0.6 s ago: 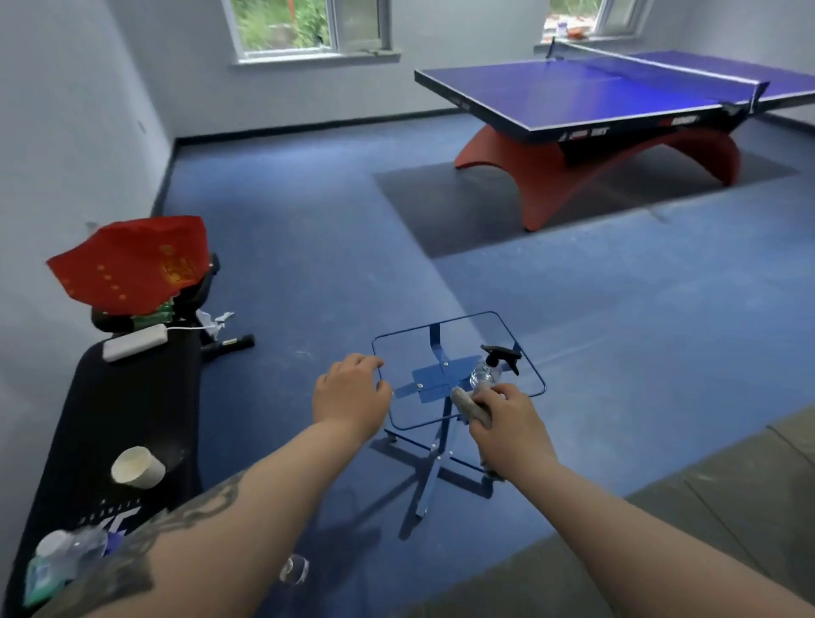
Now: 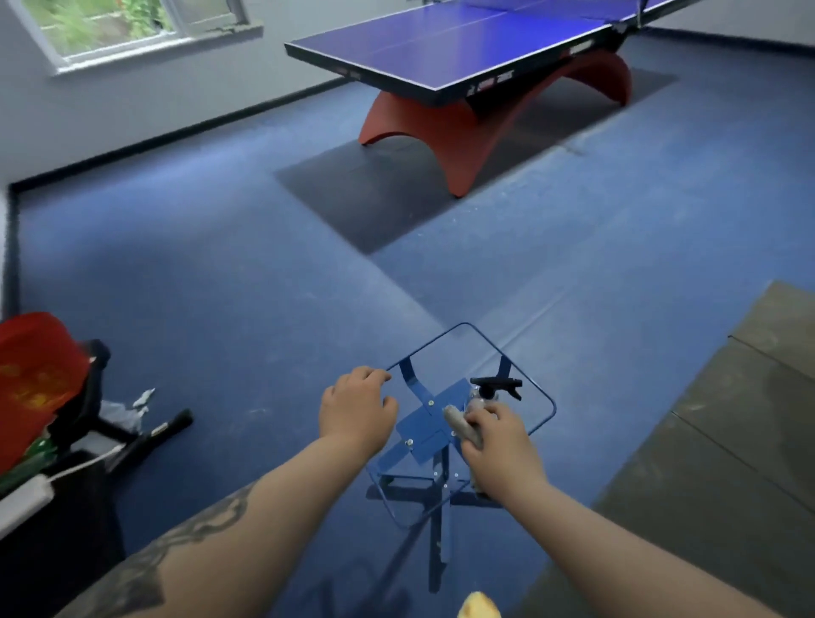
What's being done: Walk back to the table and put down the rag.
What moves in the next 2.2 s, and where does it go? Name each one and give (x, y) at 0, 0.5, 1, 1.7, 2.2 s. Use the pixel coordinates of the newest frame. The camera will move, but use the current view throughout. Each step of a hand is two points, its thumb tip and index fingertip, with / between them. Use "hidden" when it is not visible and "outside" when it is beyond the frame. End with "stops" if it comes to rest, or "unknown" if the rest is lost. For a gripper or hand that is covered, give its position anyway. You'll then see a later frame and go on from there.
gray rag: (463, 428) (460, 404) (445, 412) (427, 421) (424, 421)
left hand: (386, 388)/(387, 367) (421, 345)/(430, 337) (435, 347)/(452, 347) (437, 368)/(453, 379) (437, 380)/(453, 396)
right hand: (468, 430)/(467, 411) (463, 407)/(466, 398) (440, 409)/(456, 411) (429, 415)/(433, 428) (425, 414)/(433, 441)

